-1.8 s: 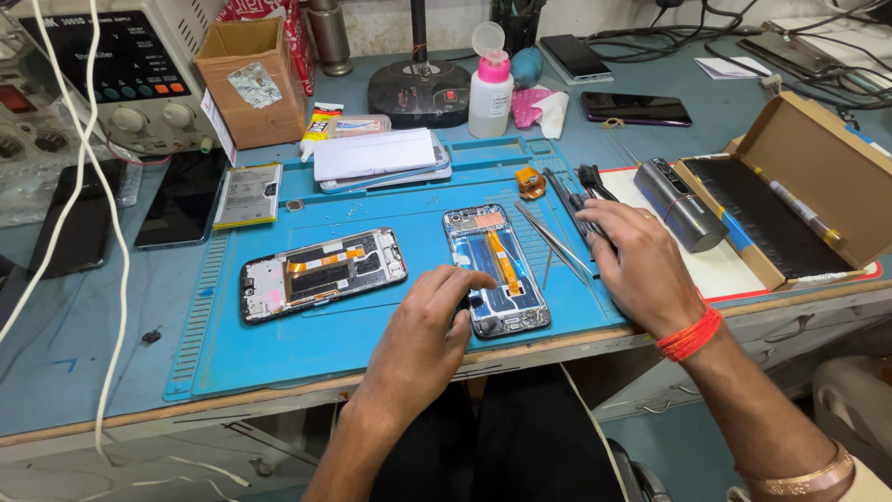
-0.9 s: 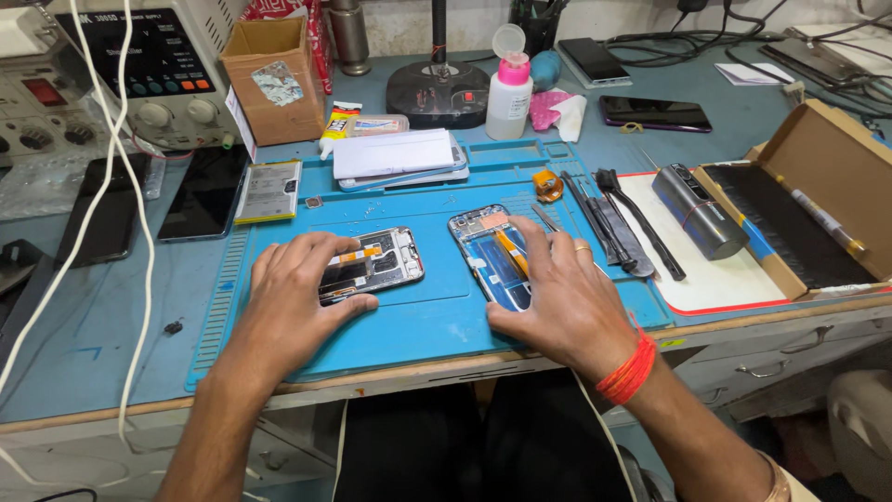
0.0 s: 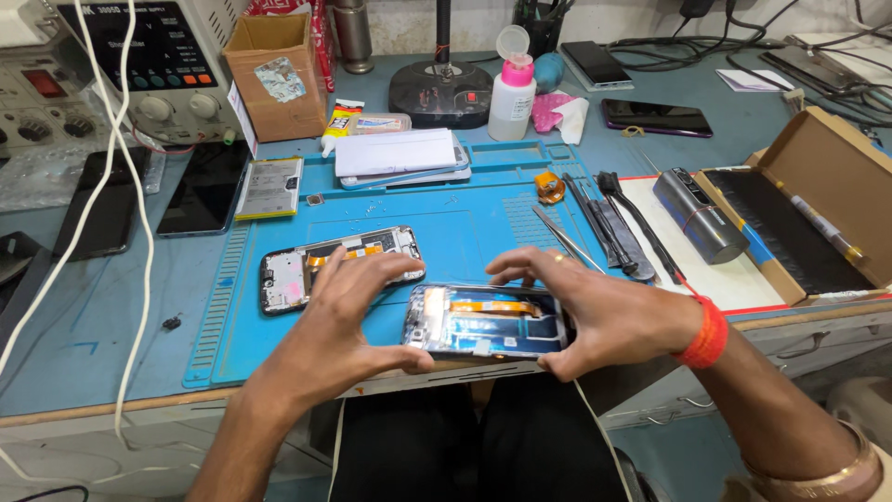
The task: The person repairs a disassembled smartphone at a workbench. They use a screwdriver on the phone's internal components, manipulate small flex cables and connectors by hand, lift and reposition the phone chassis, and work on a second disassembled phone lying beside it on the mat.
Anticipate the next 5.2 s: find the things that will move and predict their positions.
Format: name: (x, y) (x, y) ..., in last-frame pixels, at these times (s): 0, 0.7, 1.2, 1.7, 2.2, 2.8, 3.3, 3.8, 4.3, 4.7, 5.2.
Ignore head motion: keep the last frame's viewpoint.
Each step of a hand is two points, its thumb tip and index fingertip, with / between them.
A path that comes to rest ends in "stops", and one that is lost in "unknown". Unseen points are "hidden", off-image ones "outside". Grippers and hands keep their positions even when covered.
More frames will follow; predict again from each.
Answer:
phone chassis with blue interior and orange flex cable: (486, 322) (485, 304) stops
left hand: (432, 374)/(416, 270) (444, 364)/(431, 273) (464, 304)/(444, 251) (503, 259)/(495, 253) (526, 240)/(515, 232) (523, 242)/(515, 239) (516, 261)/(519, 237) (519, 260)/(523, 236) (447, 241)/(453, 230) (426, 235)/(431, 226) (428, 252)/(439, 242)
right hand: (550, 370)/(489, 271) (551, 337)/(513, 236) (551, 311)/(538, 221) (569, 262)/(555, 239) (568, 275)/(538, 260) (565, 274)/(528, 266) (571, 273)/(531, 259) (569, 270)/(535, 263) (550, 276)/(531, 255) (486, 279)/(474, 263) (478, 266)/(472, 257)

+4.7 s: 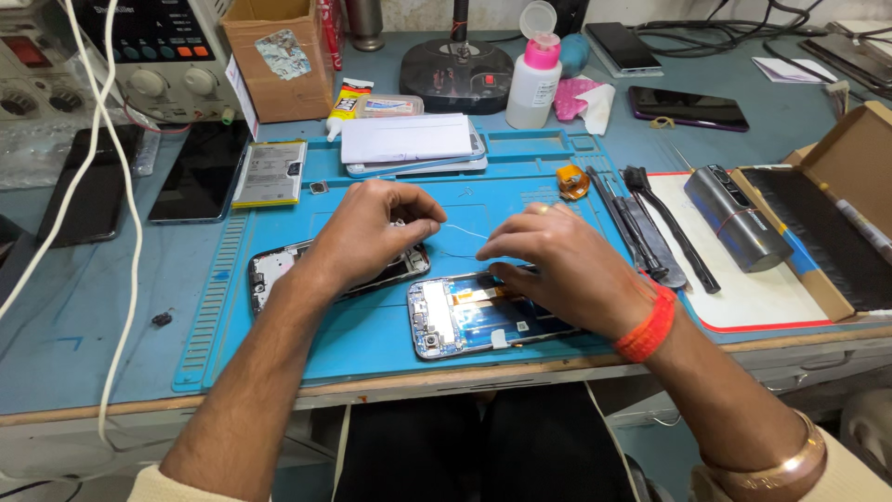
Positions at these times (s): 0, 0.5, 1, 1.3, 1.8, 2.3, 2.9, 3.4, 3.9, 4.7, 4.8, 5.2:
left hand: (436, 228)/(441, 219) (437, 246)/(449, 236) (451, 262)/(440, 258) (448, 272)/(439, 267) (444, 273)/(446, 267) (445, 282)/(448, 273) (448, 275)/(441, 268) (443, 278)/(443, 270) stops
right hand: (498, 277)/(486, 260) (489, 263)/(483, 253) (492, 267)/(488, 258) (489, 266)/(485, 259) (487, 277)/(481, 269) (483, 279)/(483, 269) (474, 277)/(476, 269) (476, 284)/(477, 273) (473, 284)/(474, 274) (472, 283)/(472, 273) stops

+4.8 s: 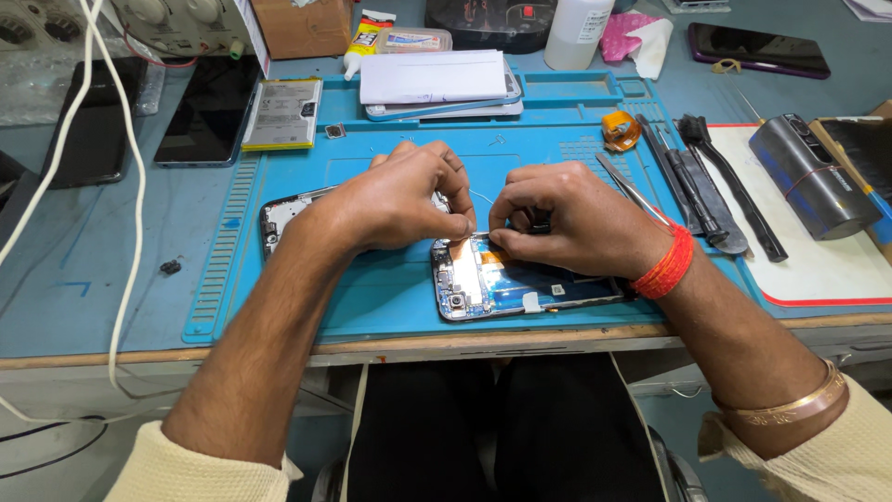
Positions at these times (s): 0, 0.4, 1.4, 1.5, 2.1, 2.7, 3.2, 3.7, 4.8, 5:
phone chassis with blue interior and orange flex cable: (527, 275) (527, 275) (527, 275) (527, 275) (527, 274) (514, 220) (515, 189) (519, 193) (528, 193) (528, 193)
left hand: (464, 239)/(465, 231) (461, 240)/(465, 232) (462, 246)/(460, 232) (467, 241)/(458, 229) (473, 237)/(465, 216) (482, 208)/(422, 111) (517, 114)/(518, 83) (550, 123)/(558, 87) (565, 134)/(576, 93) (564, 134)/(576, 93)
right hand: (496, 244)/(497, 233) (497, 238)/(500, 228) (498, 235)/(504, 225) (502, 240)/(505, 229) (499, 246)/(496, 227) (521, 175)/(523, 170) (561, 124)/(545, 133) (563, 132)/(553, 128) (572, 141)/(563, 139) (572, 141)/(565, 139)

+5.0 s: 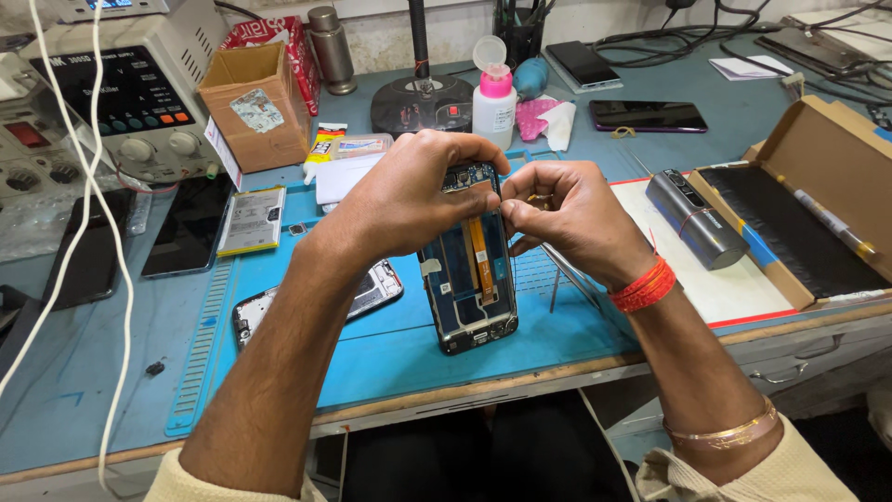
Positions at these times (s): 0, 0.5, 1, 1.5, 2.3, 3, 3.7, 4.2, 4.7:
right hand: (507, 206)/(501, 204) (507, 217)/(501, 209) (506, 239)/(494, 234) (511, 222)/(500, 229) (509, 236)/(499, 230) (506, 254)/(498, 246) (510, 273)/(498, 252) (513, 287)/(498, 266) (515, 284)/(500, 265)

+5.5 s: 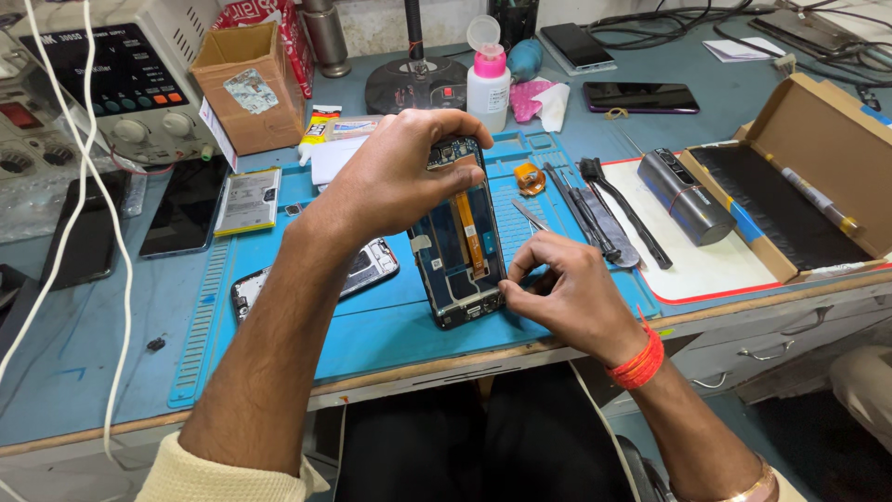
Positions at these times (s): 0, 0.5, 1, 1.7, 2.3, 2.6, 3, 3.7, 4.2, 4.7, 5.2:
right hand: (506, 286)/(520, 282) (510, 288)/(515, 283) (513, 287)/(508, 274) (512, 288)/(508, 277) (511, 292)/(508, 279) (510, 293)/(507, 278) (510, 290)/(507, 276) (514, 279)/(497, 268) stops

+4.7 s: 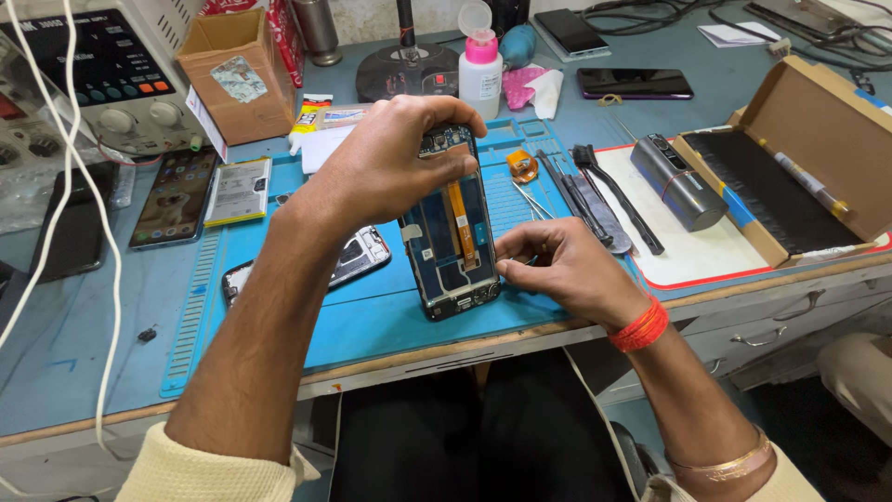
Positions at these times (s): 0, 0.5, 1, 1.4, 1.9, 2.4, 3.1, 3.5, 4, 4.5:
right hand: (499, 268)/(489, 259) (505, 264)/(489, 257) (506, 269)/(494, 267) (514, 263)/(503, 261) (513, 263)/(502, 261) (513, 263)/(502, 261) (508, 269)/(504, 271) (507, 276)/(501, 270) stops

